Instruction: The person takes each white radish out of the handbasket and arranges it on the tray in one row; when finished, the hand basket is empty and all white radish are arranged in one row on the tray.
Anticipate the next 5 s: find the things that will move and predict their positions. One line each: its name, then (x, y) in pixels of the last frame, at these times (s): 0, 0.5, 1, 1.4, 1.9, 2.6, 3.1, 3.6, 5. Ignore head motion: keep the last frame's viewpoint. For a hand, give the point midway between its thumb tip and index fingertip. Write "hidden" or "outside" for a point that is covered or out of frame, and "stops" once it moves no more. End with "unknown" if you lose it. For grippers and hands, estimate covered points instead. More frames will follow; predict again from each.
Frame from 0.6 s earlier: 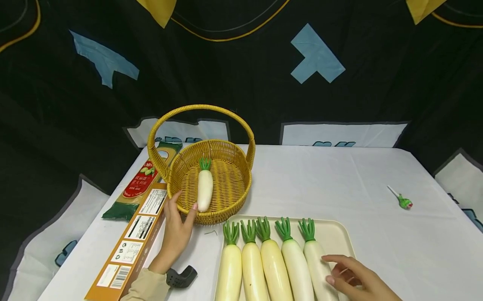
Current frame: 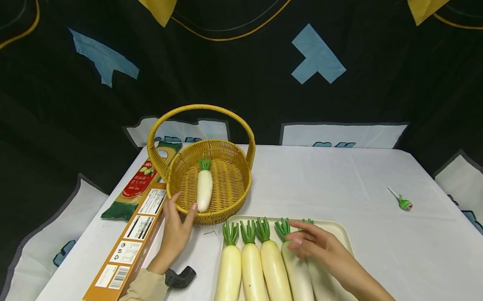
white radish with green top: (205, 186) (205, 186) (205, 186) (205, 186) (205, 185) (205, 186) (207, 187) (208, 186) (345, 271)
right hand: (286, 228) (225, 190) (206, 167) (208, 167) (209, 179) (205, 177) (199, 177) (200, 175) (336, 275)

